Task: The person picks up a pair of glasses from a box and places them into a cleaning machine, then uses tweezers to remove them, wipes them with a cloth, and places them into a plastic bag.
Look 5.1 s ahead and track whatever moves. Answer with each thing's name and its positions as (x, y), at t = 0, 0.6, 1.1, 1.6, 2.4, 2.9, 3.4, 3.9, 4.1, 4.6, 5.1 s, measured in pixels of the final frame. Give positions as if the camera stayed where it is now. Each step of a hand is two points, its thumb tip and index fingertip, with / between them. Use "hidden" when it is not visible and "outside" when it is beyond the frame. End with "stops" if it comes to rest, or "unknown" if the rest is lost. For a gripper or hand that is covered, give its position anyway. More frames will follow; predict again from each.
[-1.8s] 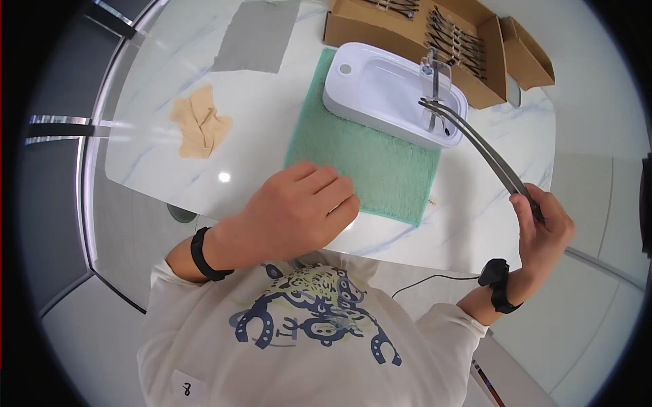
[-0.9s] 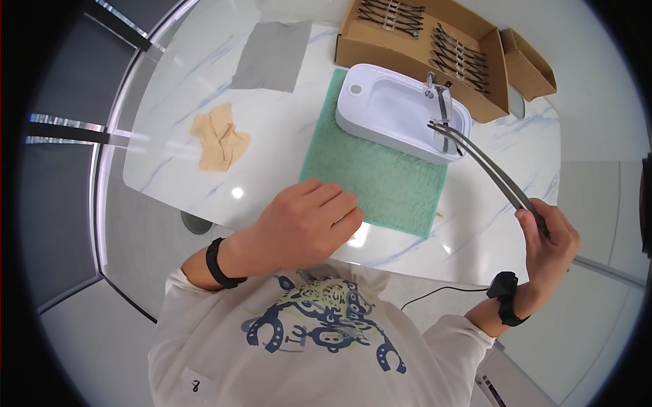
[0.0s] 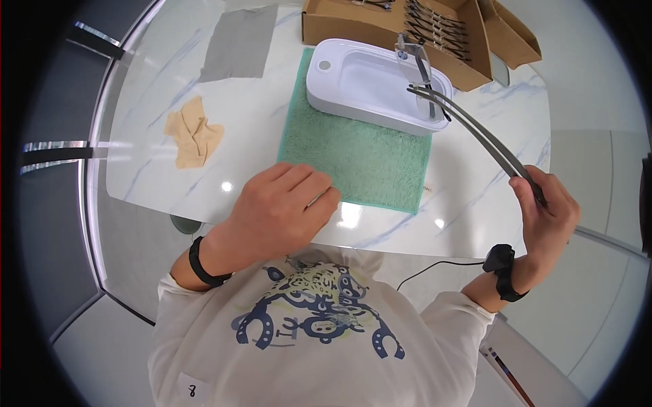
rimless glasses with black arms: (424, 72) (379, 158) (348, 155) stops
long metal tweezers: (485, 135) (444, 200) (431, 185) (440, 182) (483, 176) (470, 158) (464, 170) stops
left hand: (319, 202)/(325, 196) (319, 212)/(322, 208) (313, 212)/(317, 207) (318, 210)/(325, 203) (347, 214)/(358, 206) (336, 209)/(346, 202) (319, 212)/(326, 202) (151, 128)/(148, 115) (162, 135)/(154, 131) (180, 141)/(173, 142) (185, 140)/(178, 139)
right hand: (508, 178)/(527, 169) (468, 233)/(491, 216) (454, 204)/(466, 186) (477, 218)/(493, 204) (488, 206)/(496, 206) (470, 188)/(481, 190) (462, 176)/(471, 178) (461, 169)/(471, 168) (459, 169)/(470, 166) (465, 178)/(477, 169) (468, 185)/(478, 173)

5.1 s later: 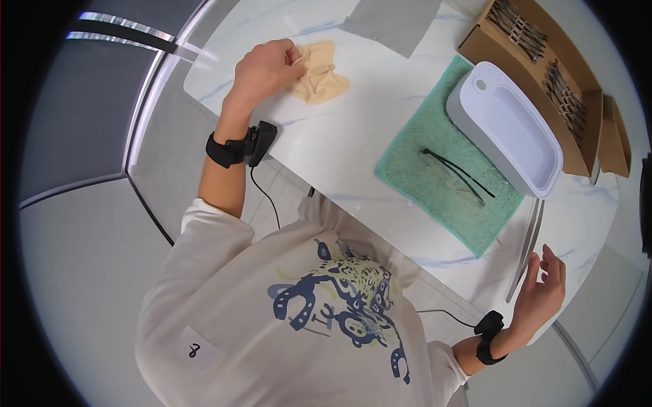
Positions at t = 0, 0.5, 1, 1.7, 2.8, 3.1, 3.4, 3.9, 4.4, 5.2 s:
beige cleaning cloth: (318, 73) (319, 71) (325, 77) (412, 128) (478, 223) (482, 226) (469, 226) (466, 223) (463, 223) (461, 236)
left hand: (300, 71)/(290, 66) (296, 55)/(299, 49) (320, 52)/(316, 41) (390, 129)/(404, 120) (441, 174)/(446, 173) (464, 178)/(467, 182) (462, 192)/(468, 188) (444, 209)/(471, 190) (443, 206)/(456, 196) (430, 213)/(439, 211)
right hand: (535, 254)/(547, 248) (532, 253)/(542, 247) (530, 253)/(540, 249) (498, 239)/(518, 225) (489, 254)/(492, 257) (497, 253)/(494, 258) (492, 250)/(492, 260) (490, 249)/(492, 258) (484, 251)/(488, 258) (481, 264)/(486, 263)

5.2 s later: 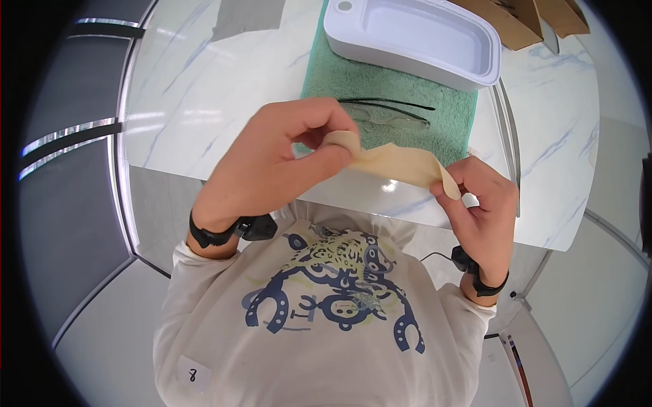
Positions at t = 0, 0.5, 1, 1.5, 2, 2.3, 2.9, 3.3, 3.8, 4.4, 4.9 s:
rimless glasses with black arms: (384, 110) (384, 110) (384, 110) (385, 107) (381, 106) (378, 106) (389, 98) (387, 100) (386, 99) (388, 97) (392, 92)
beige cleaning cloth: (395, 164) (219, 142) (263, 128) (275, 117) (306, 95) (304, 94) (302, 93) (300, 93) (303, 90) (305, 89) (328, 101)
left hand: (333, 156)/(341, 150) (179, 139)/(188, 128) (240, 113)/(244, 106) (257, 108)/(261, 106) (337, 113)/(336, 112) (339, 112)/(338, 113) (338, 114)/(337, 113) (336, 114)/(335, 114) (341, 109)/(339, 108) (340, 109)/(340, 109) (322, 83)/(325, 75)
right hand: (434, 182)/(441, 179) (442, 142)/(445, 143) (439, 121)/(440, 124) (432, 115)/(439, 124) (422, 116)/(433, 124) (418, 120)/(432, 126) (417, 124)/(425, 122) (419, 127)/(424, 124) (411, 119)/(418, 118) (417, 115)/(421, 116) (423, 122)/(429, 120)

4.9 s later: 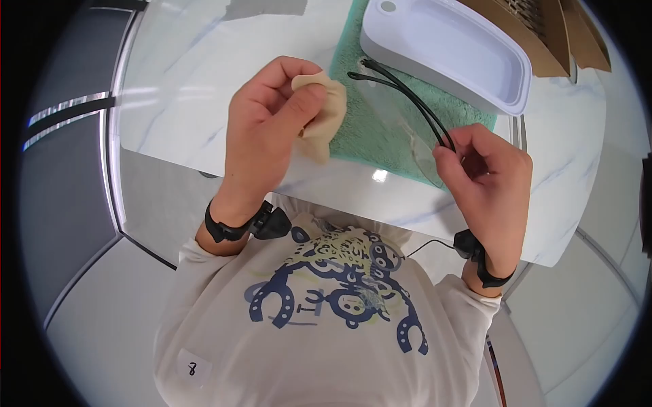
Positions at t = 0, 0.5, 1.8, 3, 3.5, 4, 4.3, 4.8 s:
rimless glasses with black arms: (410, 110) (405, 124) (399, 154) (391, 145) (383, 151) (375, 144) (373, 132) (378, 115)
beige cleaning cloth: (324, 114) (348, 138) (354, 147) (357, 124) (363, 115) (363, 117) (359, 111) (359, 106)
left hand: (318, 89)/(323, 77) (321, 107)/(335, 95) (335, 154)/(330, 105) (361, 119)/(324, 92) (369, 117)/(329, 84) (359, 99)/(337, 82) (352, 92)/(331, 77) (348, 86)/(324, 73)
right hand: (442, 153)/(449, 152) (444, 173)/(453, 170) (439, 194)/(443, 190) (416, 193)/(421, 182) (395, 201)/(399, 187) (391, 194)/(403, 180) (397, 173)/(403, 163) (406, 142)/(411, 133)

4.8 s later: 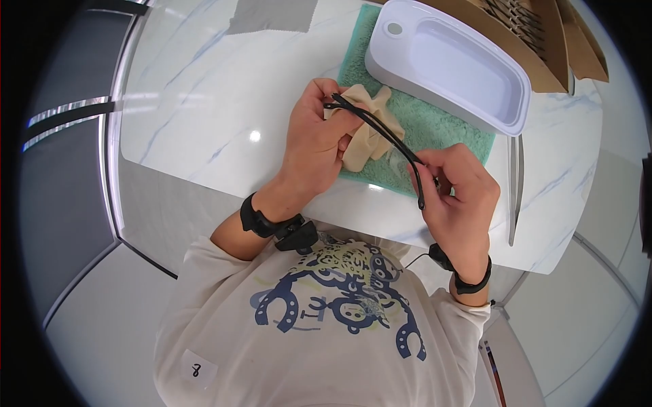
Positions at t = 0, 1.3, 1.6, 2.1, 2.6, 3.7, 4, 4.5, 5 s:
rimless glasses with black arms: (387, 139) (390, 130) (394, 142) (399, 164) (399, 173) (407, 171) (408, 171) (415, 167) (418, 169)
beige cleaning cloth: (369, 130) (361, 119) (363, 125) (365, 137) (369, 163) (391, 154) (382, 145) (381, 138) (386, 137)
left hand: (359, 111)/(336, 96) (340, 94)/(323, 86) (344, 101)/(333, 93) (364, 118)/(340, 97) (370, 132)/(353, 125) (394, 143)/(378, 115) (389, 140)/(365, 100) (385, 119)/(358, 76) (388, 131)/(367, 85)
right hand: (413, 166)/(419, 158) (429, 169)/(438, 162) (432, 180)/(442, 175) (440, 197)/(444, 195) (442, 207)/(445, 205) (457, 208)/(468, 207) (451, 213)/(459, 212) (452, 219)/(460, 221) (462, 213)/(468, 215)

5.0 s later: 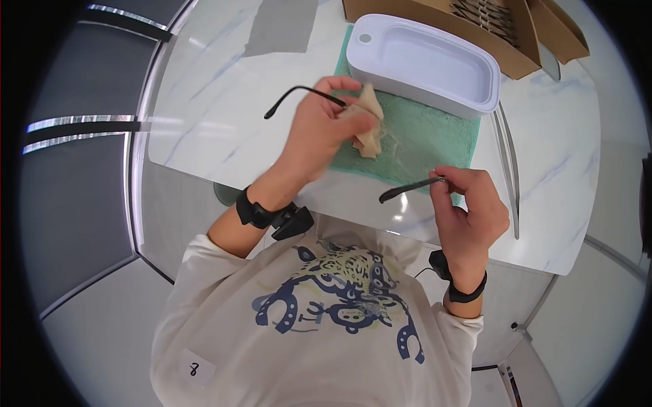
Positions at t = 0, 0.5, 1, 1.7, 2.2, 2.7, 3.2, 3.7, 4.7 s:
rimless glasses with black arms: (393, 140) (413, 131) (401, 118) (389, 114) (385, 115) (375, 117) (369, 121) (381, 105) (382, 114)
beige cleaning cloth: (368, 122) (326, 114) (377, 159) (381, 155) (394, 152) (394, 152) (393, 156) (395, 143) (395, 159)
left hand: (366, 114)/(350, 84) (307, 99)/(309, 78) (353, 150)/(363, 131) (368, 144)/(367, 133) (390, 147)/(390, 127) (395, 146)/(384, 123) (398, 157)/(390, 121) (401, 147)/(387, 112) (399, 144)/(389, 117)
right hand: (440, 177)/(441, 171) (460, 177)/(463, 171) (443, 168)/(447, 164) (427, 175)/(430, 166) (412, 183)/(416, 171) (399, 191)/(398, 177) (410, 191)/(407, 172) (407, 184)/(405, 175) (410, 189)/(408, 168)

